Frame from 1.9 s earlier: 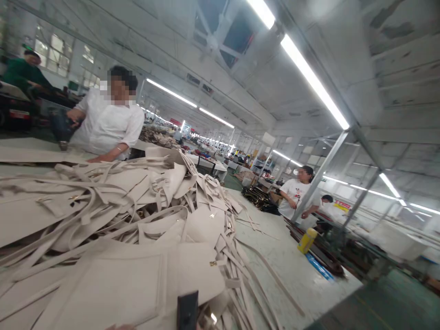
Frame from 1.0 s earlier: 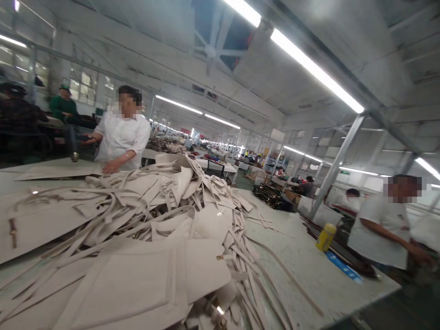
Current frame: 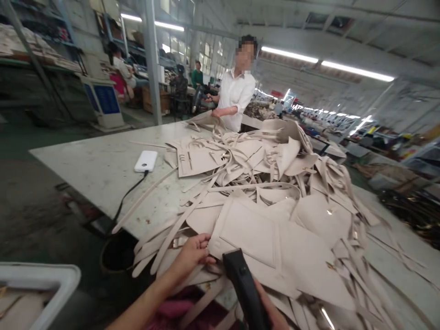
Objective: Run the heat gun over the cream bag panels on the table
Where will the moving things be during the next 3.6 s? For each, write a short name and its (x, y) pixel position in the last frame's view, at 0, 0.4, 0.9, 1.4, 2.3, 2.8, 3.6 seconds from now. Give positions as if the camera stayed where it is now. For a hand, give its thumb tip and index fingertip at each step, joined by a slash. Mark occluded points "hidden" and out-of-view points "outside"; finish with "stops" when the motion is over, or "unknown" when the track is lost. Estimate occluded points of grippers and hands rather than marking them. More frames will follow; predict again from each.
black handheld tool with hose: (245, 289) (247, 256) (244, 252) (255, 231) (300, 258) (298, 250) (268, 273)
cream bag panel with pocket: (269, 247) (272, 253) (267, 257) (267, 259) (266, 262) (252, 249) (276, 269)
left hand: (215, 254)/(220, 238) (214, 276)/(222, 267) (228, 206)/(228, 213) (229, 211)/(232, 209) (231, 220)/(232, 217) (228, 219)/(227, 218) (225, 249)/(240, 246)
right hand: (250, 317)/(249, 276) (244, 284)/(250, 246) (245, 278)/(245, 241) (251, 234)/(261, 211) (293, 245)/(288, 229) (290, 240)/(283, 225) (270, 289)/(269, 258)

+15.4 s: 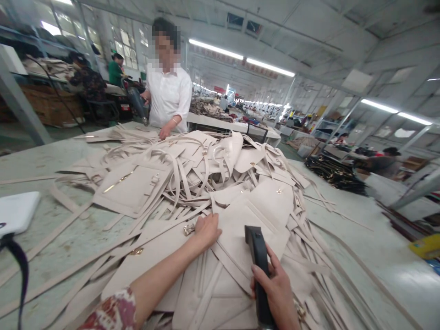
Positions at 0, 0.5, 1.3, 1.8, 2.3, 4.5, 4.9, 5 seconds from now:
black handheld tool with hose: (259, 264) (316, 308) (317, 288) (270, 274) (248, 239) hidden outside outside
cream bag panel with pocket: (249, 229) (264, 285) (264, 288) (257, 283) (261, 281) (272, 293) (272, 293) (270, 297)
left hand: (219, 230)/(219, 220) (221, 316)/(234, 289) (223, 320)/(236, 292) (218, 320)/(229, 279) (218, 322)/(226, 283) (231, 278)/(228, 256) outside/(227, 297) outside/(225, 299)
right hand: (254, 262)/(265, 245) (316, 302)/(311, 281) (309, 267)/(310, 266) (264, 270)/(259, 247) (240, 231)/(244, 214) unknown

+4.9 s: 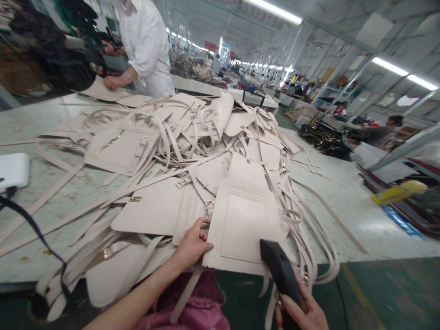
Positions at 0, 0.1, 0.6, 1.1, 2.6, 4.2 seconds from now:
black handheld tool with hose: (280, 273) (282, 264) (230, 272) (245, 263) (239, 271) (245, 276)
left hand: (209, 247)/(211, 226) (209, 246)/(210, 227) (210, 242)/(208, 239) (209, 242)/(207, 239) (205, 250)/(212, 234) (203, 249)/(205, 230)
right hand: (283, 285)/(291, 267) (277, 283)/(287, 261) (235, 309)/(233, 261) (242, 289)/(245, 250) (237, 295)/(246, 257) (241, 302)/(253, 265)

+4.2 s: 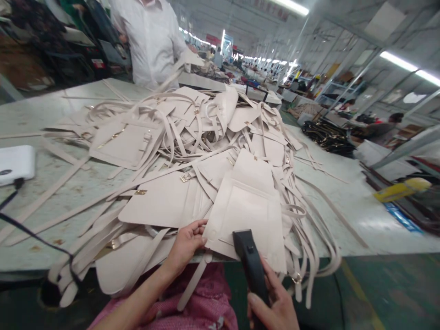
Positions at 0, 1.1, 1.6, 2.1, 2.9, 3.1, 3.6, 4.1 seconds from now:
black handheld tool with hose: (251, 268) hidden hidden hidden (225, 206) (221, 204) (235, 206) (235, 212)
cream bag panel with pocket: (247, 211) (245, 214) (234, 219) (224, 224) (215, 222) (213, 222) (219, 224) (221, 224)

